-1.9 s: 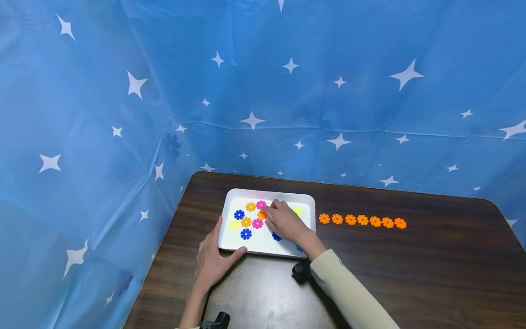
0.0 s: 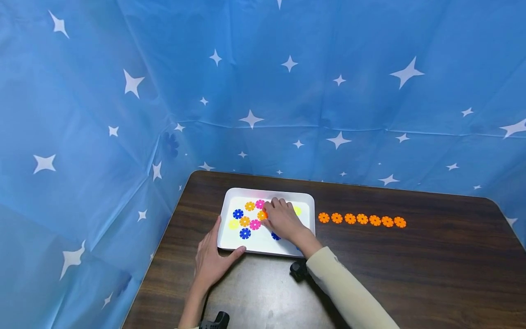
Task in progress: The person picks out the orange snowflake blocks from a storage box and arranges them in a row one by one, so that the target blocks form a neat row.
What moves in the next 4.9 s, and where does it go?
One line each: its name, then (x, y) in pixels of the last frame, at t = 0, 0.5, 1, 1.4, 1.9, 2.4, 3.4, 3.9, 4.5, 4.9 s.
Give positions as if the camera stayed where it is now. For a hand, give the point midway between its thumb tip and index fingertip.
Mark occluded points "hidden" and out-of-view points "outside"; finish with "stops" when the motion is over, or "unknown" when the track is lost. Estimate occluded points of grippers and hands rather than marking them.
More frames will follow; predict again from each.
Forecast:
orange snowflake block: (262, 216) (263, 218) (264, 221) (263, 224) (269, 220) (282, 216) (309, 212) (325, 213) (352, 216) (368, 217)
right hand: (258, 212) (259, 213) (260, 216) (258, 221) (261, 216) (272, 212) (297, 209) (313, 209) (339, 212) (354, 212)

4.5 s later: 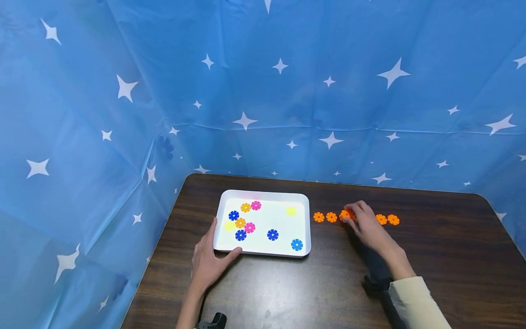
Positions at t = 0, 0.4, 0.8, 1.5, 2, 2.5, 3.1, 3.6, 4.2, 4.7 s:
orange snowflake block: (346, 215) (362, 215) (375, 217) (398, 217) (406, 219) stops
right hand: (333, 211) (348, 211) (361, 212) (381, 213) (388, 214) (388, 215) (374, 214) (358, 211) (331, 212) (307, 211)

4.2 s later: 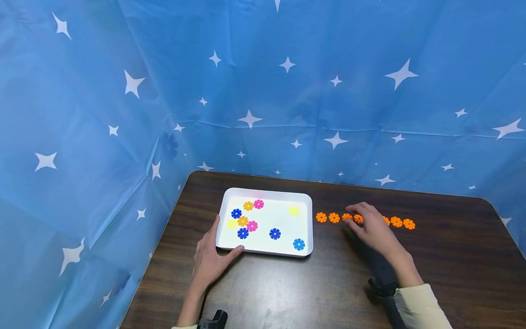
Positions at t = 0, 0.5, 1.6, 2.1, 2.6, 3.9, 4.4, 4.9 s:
orange snowflake block: (243, 221) (243, 221) (243, 221) (243, 221) (243, 221) (242, 221) (248, 217) (260, 216)
right hand: (334, 212) (310, 211) (267, 216) (254, 220) (245, 220) (239, 214) (244, 212) (254, 212)

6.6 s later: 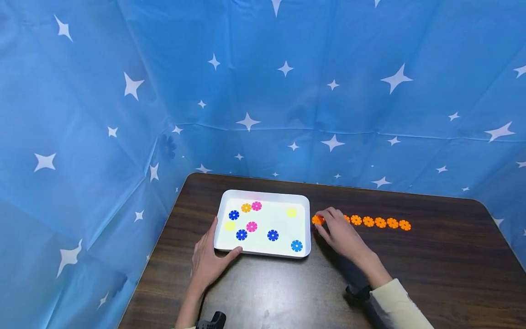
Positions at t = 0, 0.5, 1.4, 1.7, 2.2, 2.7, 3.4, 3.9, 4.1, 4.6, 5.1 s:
orange snowflake block: (317, 220) (334, 220) (365, 224) (376, 225) (397, 224) (413, 226) (417, 226) stops
right hand: (307, 217) (321, 218) (351, 221) (361, 220) (380, 219) (397, 221) (402, 223) (403, 223) (400, 222) (379, 216) (348, 214)

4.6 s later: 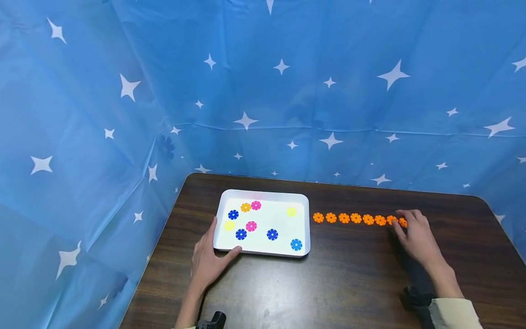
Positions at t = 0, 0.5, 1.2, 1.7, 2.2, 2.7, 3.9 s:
right hand: (379, 214) (347, 213) (304, 211) (287, 208) (277, 208) (266, 208) (250, 206)

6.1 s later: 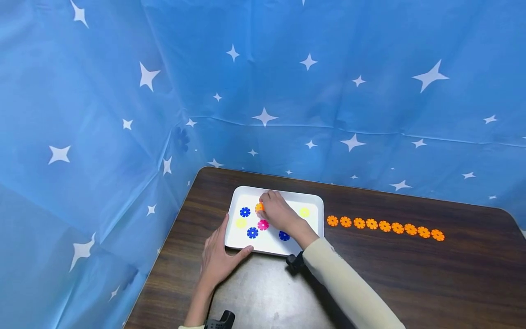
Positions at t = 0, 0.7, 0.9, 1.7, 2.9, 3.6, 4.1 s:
orange snowflake block: (260, 207) (269, 208) (275, 208) (305, 211) (338, 218) (370, 218) (386, 221)
right hand: (254, 204) (263, 205) (268, 205) (295, 207) (327, 213) (357, 214) (372, 216)

